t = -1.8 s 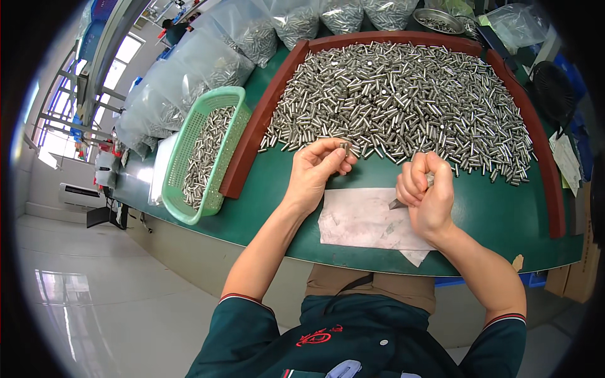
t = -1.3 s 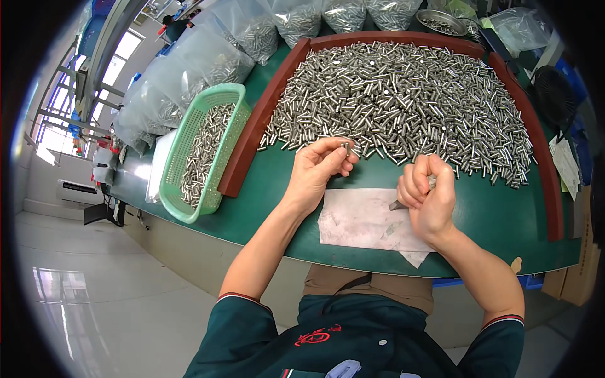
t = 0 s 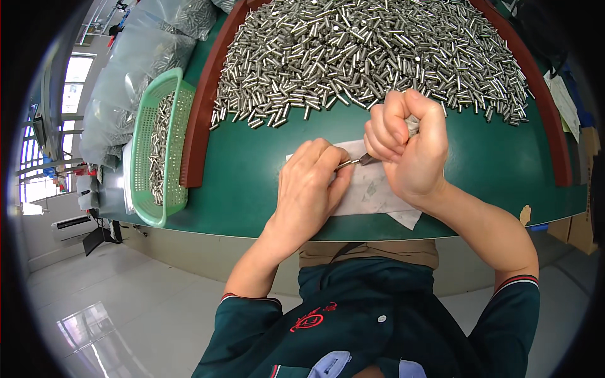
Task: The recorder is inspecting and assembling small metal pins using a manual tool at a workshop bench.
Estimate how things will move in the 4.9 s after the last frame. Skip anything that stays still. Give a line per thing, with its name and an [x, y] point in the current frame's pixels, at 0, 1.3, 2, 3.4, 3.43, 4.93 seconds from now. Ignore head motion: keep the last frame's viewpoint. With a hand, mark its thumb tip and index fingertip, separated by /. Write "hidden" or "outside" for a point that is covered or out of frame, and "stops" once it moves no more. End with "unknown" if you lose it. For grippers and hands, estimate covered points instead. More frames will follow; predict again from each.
small steel pin: hidden hidden hidden [308, 106] [310, 106] [290, 102]
left hand: [344, 169]/[337, 164] [324, 154]/[325, 156] [349, 168]/[345, 166] [309, 114]/[306, 109] [308, 112]/[305, 106] [274, 91]/[290, 99]

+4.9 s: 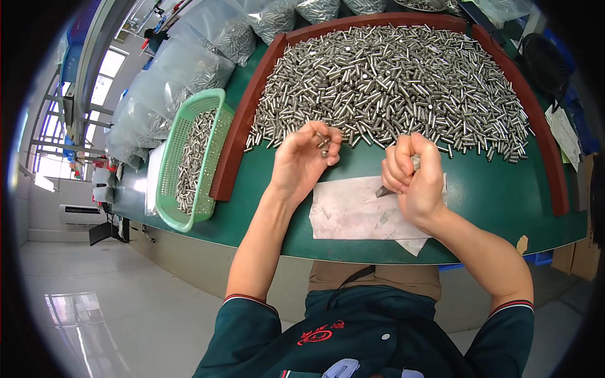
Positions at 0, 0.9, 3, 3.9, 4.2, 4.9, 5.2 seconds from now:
small steel pin: hidden [342, 142] [368, 196] [369, 194] [347, 178] hidden hidden
left hand: [309, 127]/[322, 136] [335, 144]/[337, 139] [359, 200]/[352, 201] [362, 200]/[354, 198] [339, 178]/[345, 175] [316, 157]/[305, 155] [327, 150]/[317, 155]

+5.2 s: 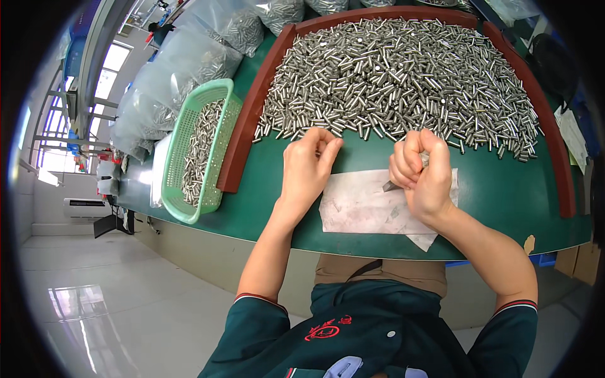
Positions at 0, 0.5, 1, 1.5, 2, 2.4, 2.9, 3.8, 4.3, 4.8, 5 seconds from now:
small steel pin: [329, 145] [343, 146] [316, 147] hidden hidden hidden hidden hidden hidden hidden hidden
small steel pin: hidden hidden hidden hidden [348, 162] [378, 188] [378, 188] [374, 178] hidden hidden hidden
handful of steel pins: hidden hidden [311, 162] [315, 163] [319, 164] hidden hidden [346, 183] [307, 170] [314, 173] [316, 174]
left hand: [338, 142]/[327, 147] [336, 150]/[345, 144] [299, 127]/[317, 138] [316, 151]/[313, 146] [342, 164]/[341, 165] [373, 192]/[365, 190] [373, 193]/[363, 192] [368, 180]/[362, 183] [286, 139]/[305, 156] [298, 151]/[292, 146] [303, 149]/[298, 150]

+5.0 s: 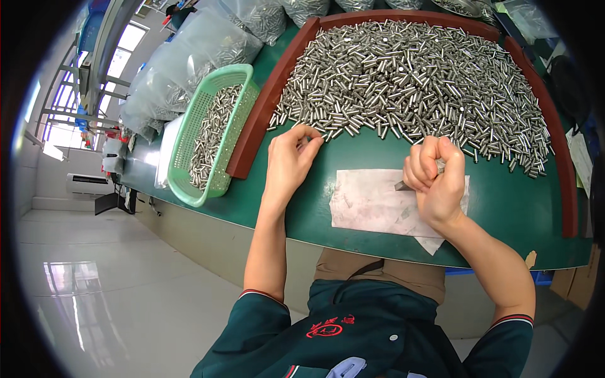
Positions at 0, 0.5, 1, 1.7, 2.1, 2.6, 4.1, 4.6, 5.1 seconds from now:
small steel pin: [323, 136] [351, 152] [358, 154] hidden hidden hidden hidden hidden hidden
small steel pin: hidden hidden hidden [316, 134] [389, 184] [391, 186] [346, 157] hidden hidden
handful of steel pins: [332, 167] [338, 171] [350, 176] hidden hidden [365, 196] [344, 171] [315, 167] [313, 158]
left hand: [320, 142]/[315, 142] [344, 150]/[353, 151] [350, 151]/[359, 158] [309, 136]/[303, 137] [377, 184]/[370, 181] [382, 190]/[377, 189] [341, 155]/[345, 164] [306, 138]/[319, 149] [322, 136]/[325, 130]

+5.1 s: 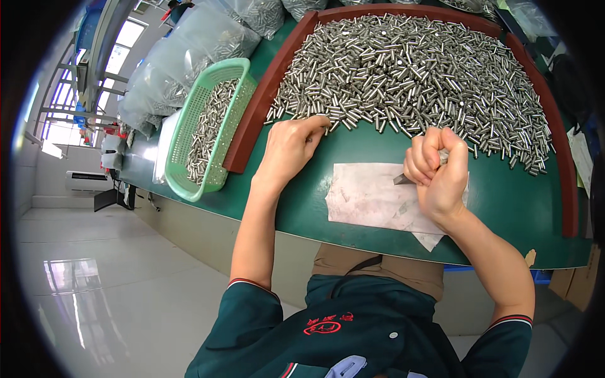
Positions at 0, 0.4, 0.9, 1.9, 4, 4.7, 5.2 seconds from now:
small steel pin: [327, 130] [332, 136] [354, 160] [385, 183] [371, 165] [358, 152] hidden
small steel pin: hidden hidden hidden hidden [390, 147] [390, 147] [379, 136]
handful of steel pins: [308, 153] [307, 147] [327, 169] hidden [343, 167] [342, 166] [352, 140]
left hand: [318, 130]/[321, 124] [324, 140]/[321, 138] [348, 164]/[344, 163] [375, 185]/[368, 185] [363, 169]/[357, 166] [351, 146]/[356, 151] [371, 139]/[367, 135]

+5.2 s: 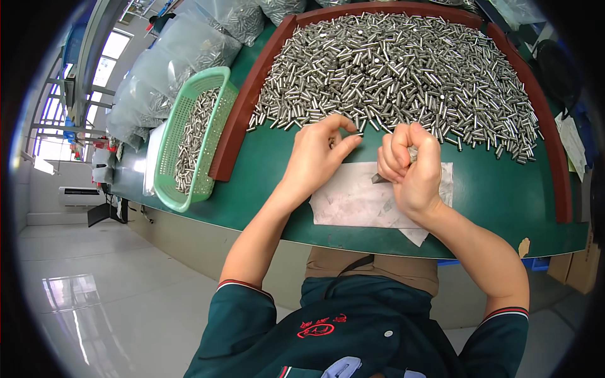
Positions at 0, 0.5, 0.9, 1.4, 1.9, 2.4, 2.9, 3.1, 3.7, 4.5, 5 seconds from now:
small steel pin: [358, 135] [340, 131] [346, 140] [367, 179] [367, 179] [369, 177] [341, 150] hidden hidden hidden hidden
handful of steel pins: [332, 142] [338, 157] [341, 168] [347, 183] [346, 183] [346, 181] [329, 166] [309, 160] [310, 160] [311, 159] [301, 156]
left hand: [351, 139]/[347, 135] [335, 130]/[339, 133] [344, 143]/[346, 144] [360, 181]/[351, 178] [361, 183]/[349, 180] [363, 181]/[350, 179] [335, 145]/[345, 149] [301, 126]/[311, 145] [312, 138]/[311, 134] [317, 139]/[326, 143] [300, 125]/[309, 145]
right hand: [405, 128]/[405, 162] [406, 126]/[405, 162] [406, 128]/[405, 163] [413, 125]/[411, 160] [414, 122]/[410, 161] [402, 131]/[393, 170] [406, 128]/[404, 162] stops

